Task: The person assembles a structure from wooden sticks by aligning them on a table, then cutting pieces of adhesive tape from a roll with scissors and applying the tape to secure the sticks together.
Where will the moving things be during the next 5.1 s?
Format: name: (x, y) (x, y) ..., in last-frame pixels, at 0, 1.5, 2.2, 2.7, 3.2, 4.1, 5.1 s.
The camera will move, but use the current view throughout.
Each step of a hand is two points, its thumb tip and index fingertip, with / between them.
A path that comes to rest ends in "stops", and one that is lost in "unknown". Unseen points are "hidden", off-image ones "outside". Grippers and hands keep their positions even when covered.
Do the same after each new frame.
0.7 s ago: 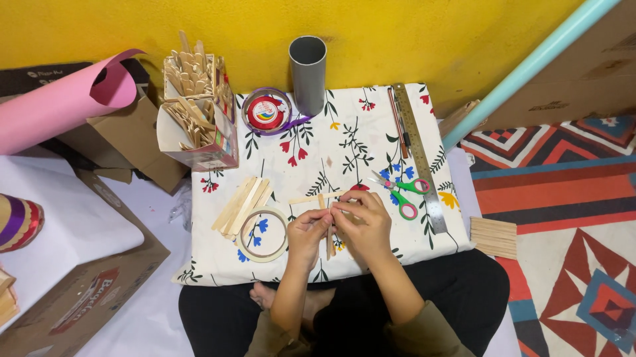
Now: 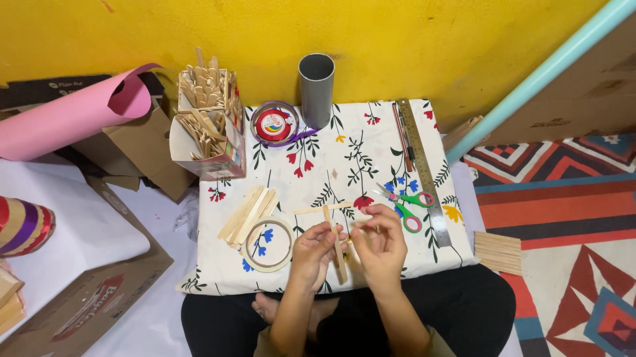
wooden craft stick with tape: (338, 254) (350, 260) (354, 260) (353, 253) (350, 257) (337, 289) (354, 260)
left hand: (332, 233)/(331, 223) (352, 269)/(345, 260) (355, 266)/(349, 259) (353, 262)/(347, 254) (350, 261)/(345, 252) (348, 257)/(352, 251) (354, 260)/(355, 254)
right hand: (352, 228)/(366, 222) (355, 264)/(381, 265) (358, 263)/(389, 251) (356, 262)/(386, 254) (354, 255)/(382, 243) (363, 253)/(360, 241) (358, 252)/(362, 238)

